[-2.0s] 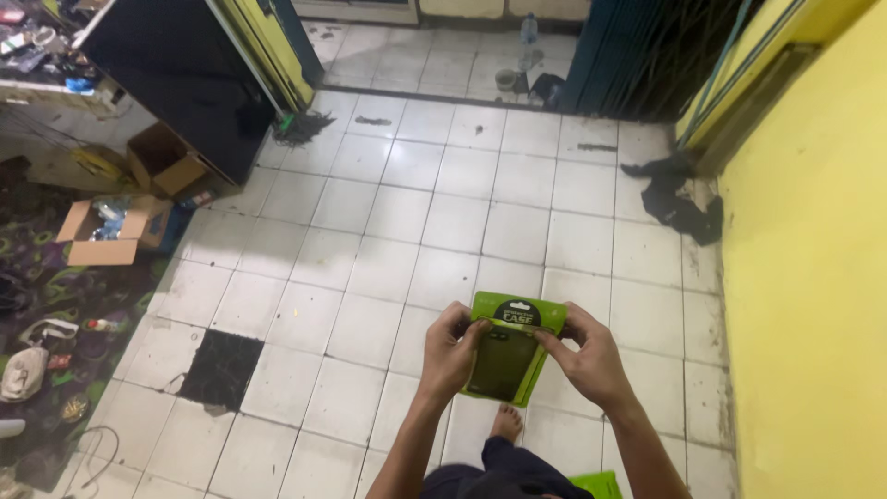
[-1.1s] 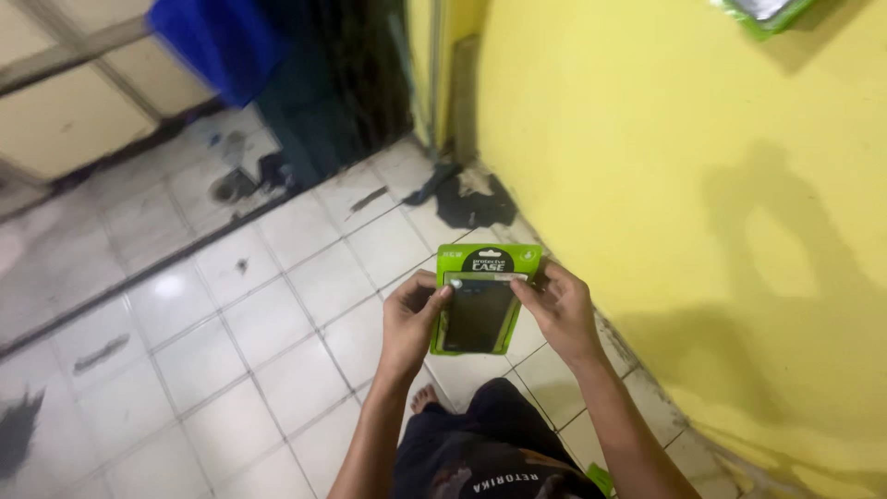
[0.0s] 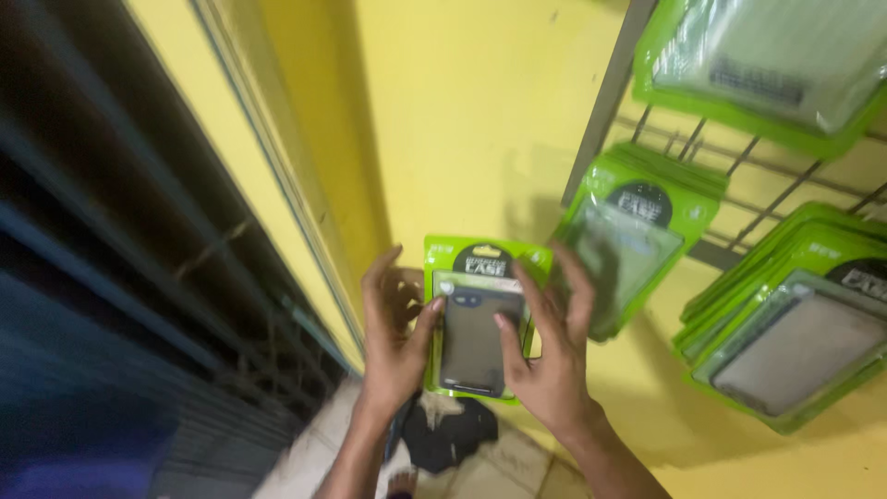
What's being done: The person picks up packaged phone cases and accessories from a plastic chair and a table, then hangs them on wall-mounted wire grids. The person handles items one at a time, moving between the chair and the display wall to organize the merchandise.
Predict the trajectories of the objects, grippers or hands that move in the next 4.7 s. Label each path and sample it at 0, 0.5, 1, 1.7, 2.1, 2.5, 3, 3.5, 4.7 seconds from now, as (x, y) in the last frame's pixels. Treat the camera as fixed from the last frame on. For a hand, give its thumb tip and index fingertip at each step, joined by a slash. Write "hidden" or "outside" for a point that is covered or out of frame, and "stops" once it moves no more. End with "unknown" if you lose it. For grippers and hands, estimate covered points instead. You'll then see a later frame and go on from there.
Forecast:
green-packaged dark phone case with blue camera trim: (480, 319) outside outside outside hidden hidden hidden hidden hidden
green-packaged gray phone case: hidden hidden hidden hidden hidden outside outside outside (801, 467)
dark gray wiping cloth: hidden hidden hidden hidden outside outside outside outside (770, 488)
left hand: (438, 302)/(402, 254) outside outside (469, 33)/outside (520, 315)/(538, 292) (631, 442)/(657, 442) outside outside outside/(670, 478)
right hand: (502, 318)/(518, 270) outside outside (484, 121)/(492, 31) (586, 361)/(599, 326) outside outside outside outside/(714, 488)

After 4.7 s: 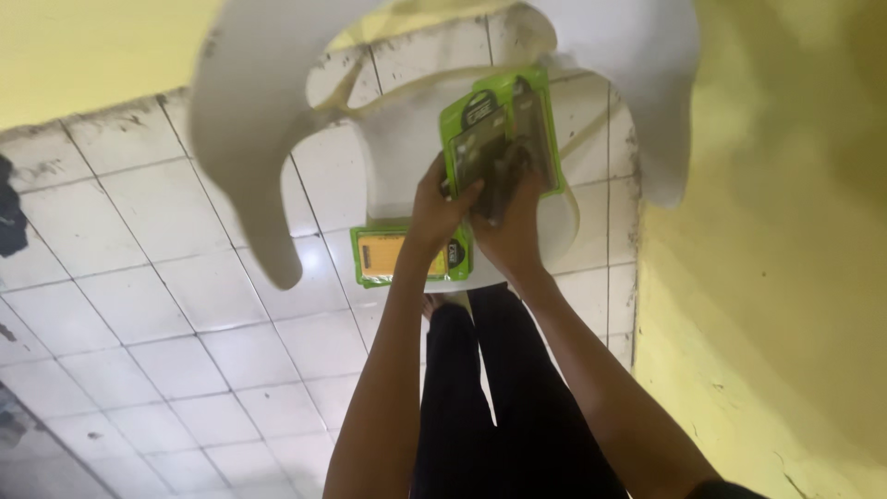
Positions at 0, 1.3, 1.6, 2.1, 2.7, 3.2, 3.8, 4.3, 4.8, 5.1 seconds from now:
green-packaged gray phone case: (480, 146) hidden hidden hidden hidden hidden outside hidden hidden hidden
dark gray wiping cloth: (502, 180) outside hidden outside (443, 346) (540, 306) (467, 192) (467, 192) hidden hidden
left hand: (476, 189)/(463, 156) (566, 381)/(551, 292) (486, 416)/(543, 334) (289, 222)/(387, 169) (380, 310)/(460, 228) (465, 331)/(392, 266) (451, 367)/(361, 319) outside outside outside
right hand: (471, 209)/(515, 155) (659, 471)/(637, 411) (877, 466)/(807, 395) outside/(327, 374) (414, 374)/(481, 192) (564, 278)/(551, 263) (502, 260)/(496, 260) outside outside outside

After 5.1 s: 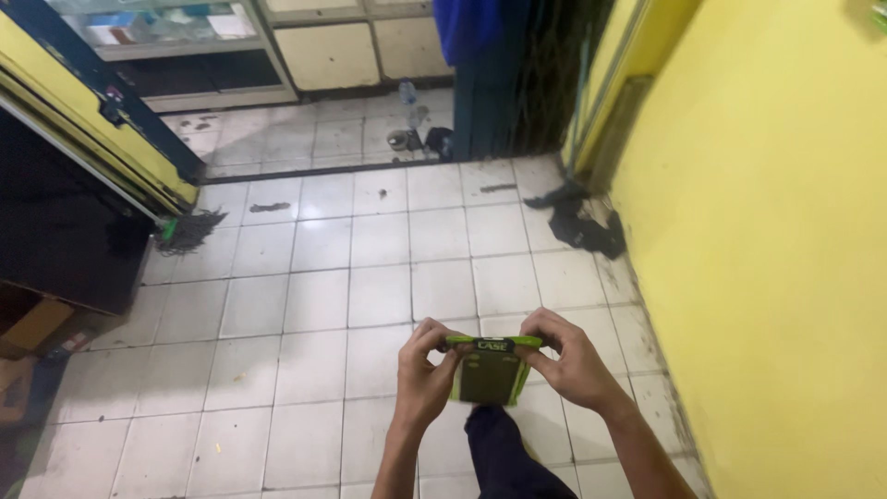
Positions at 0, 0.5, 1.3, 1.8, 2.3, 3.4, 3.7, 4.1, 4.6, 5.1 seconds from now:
green-packaged gray phone case: (489, 369) (499, 282) (601, 202) outside outside outside outside outside hidden hidden
left hand: (466, 343)/(464, 340) (473, 256)/(472, 258) (592, 174)/(617, 111) outside outside unknown
right hand: (517, 349)/(522, 343) (530, 257)/(535, 255) (624, 216)/(648, 204) outside outside unknown

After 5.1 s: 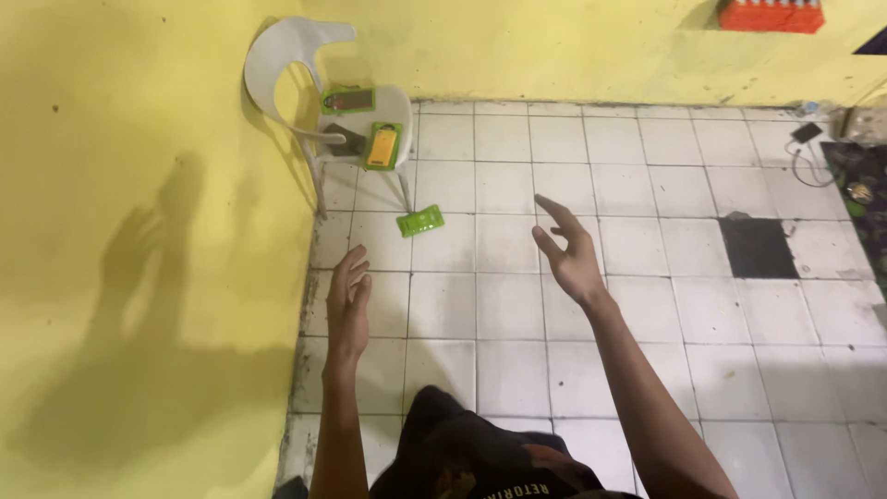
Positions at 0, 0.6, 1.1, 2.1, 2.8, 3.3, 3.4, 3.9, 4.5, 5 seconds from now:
green-packaged brown phone case with red camera trim: (349, 100) (349, 100) (349, 100) (399, 185) (427, 113) (438, 64) (434, 62) (425, 91) (465, 86) (461, 109)
dark gray wiping cloth: (344, 140) (344, 140) (344, 140) (344, 140) (385, 123) (400, 111) (405, 110) (422, 128) (385, 183) (436, 194)
left hand: (367, 275)/(359, 249) (405, 161)/(394, 148) (406, 164)/(389, 164) (409, 192)/(399, 207) (438, 128)/(410, 148) (434, 95)/(407, 86) (435, 88)/(404, 92) (440, 116)/(427, 156) (455, 125)/(426, 124) (457, 162)/(426, 153)
right hand: (533, 227)/(535, 197) (491, 110)/(480, 101) (402, 132)/(385, 123) (360, 191)/(356, 188) (408, 102)/(372, 87) (438, 68)/(392, 63) (449, 64)/(399, 63) (429, 75)/(419, 97) (469, 97)/(430, 84) (503, 90)/(462, 109)

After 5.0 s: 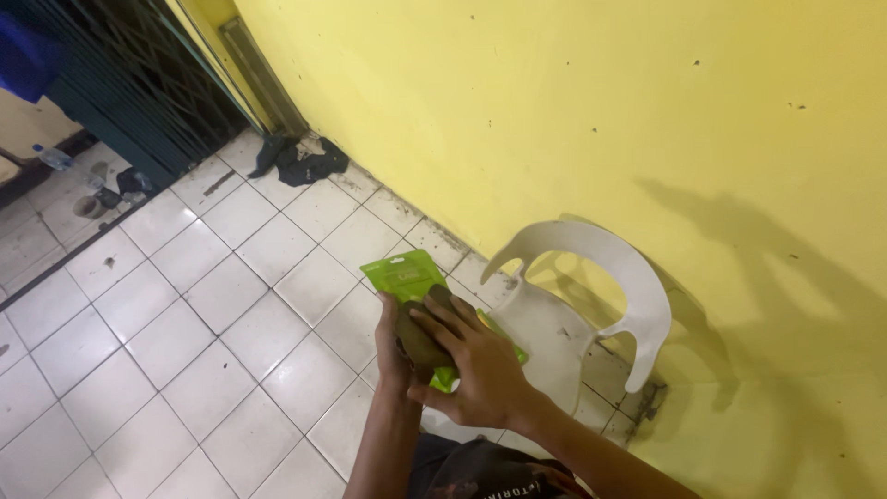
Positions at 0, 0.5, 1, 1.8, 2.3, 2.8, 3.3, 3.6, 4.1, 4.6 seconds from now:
green-packaged brown phone case with red camera trim: (420, 312) (454, 293) (425, 277) (435, 350) (297, 374) (91, 403) outside outside outside outside
dark gray wiping cloth: (430, 330) (519, 342) (570, 310) (530, 307) stops
left hand: (381, 290)/(422, 274) (442, 306)/(438, 271) (408, 276)/(407, 262) (427, 327)/(428, 322) (241, 390)/(244, 371) outside outside outside outside unknown
right hand: (412, 393)/(418, 313) (500, 343)/(505, 314) (570, 296)/(573, 282) (473, 315)/(462, 314) (281, 351)/(280, 341) (5, 411)/(19, 396) outside outside outside unknown

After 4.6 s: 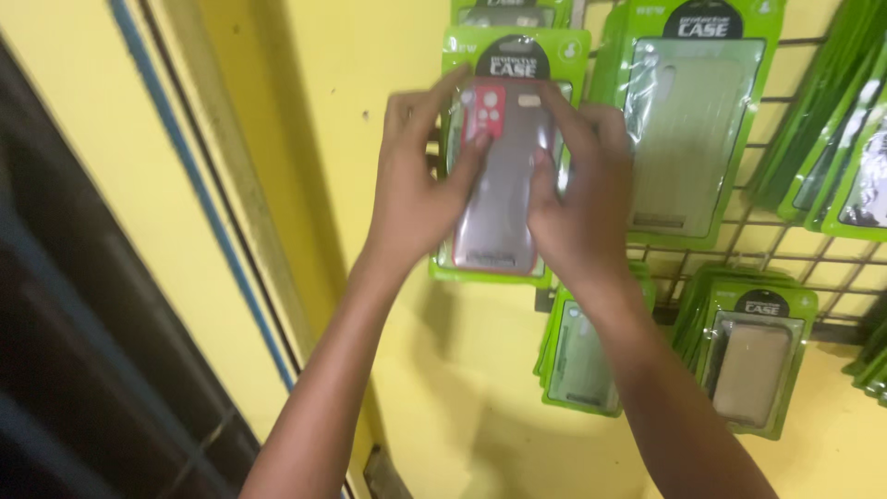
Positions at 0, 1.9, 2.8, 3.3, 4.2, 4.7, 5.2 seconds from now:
green-packaged brown phone case with red camera trim: (502, 159) (462, 160) hidden hidden hidden hidden hidden
green-packaged orange phone case: (683, 496) (683, 496) (683, 496) (683, 496) (683, 496) outside outside
dark gray wiping cloth: (723, 450) (723, 450) (723, 450) (723, 450) (723, 450) outside outside
left hand: (483, 139)/(459, 60) (445, 129)/(443, 117) outside outside outside outside outside
right hand: (544, 149)/(549, 82) (485, 180)/(481, 147) outside outside outside outside outside

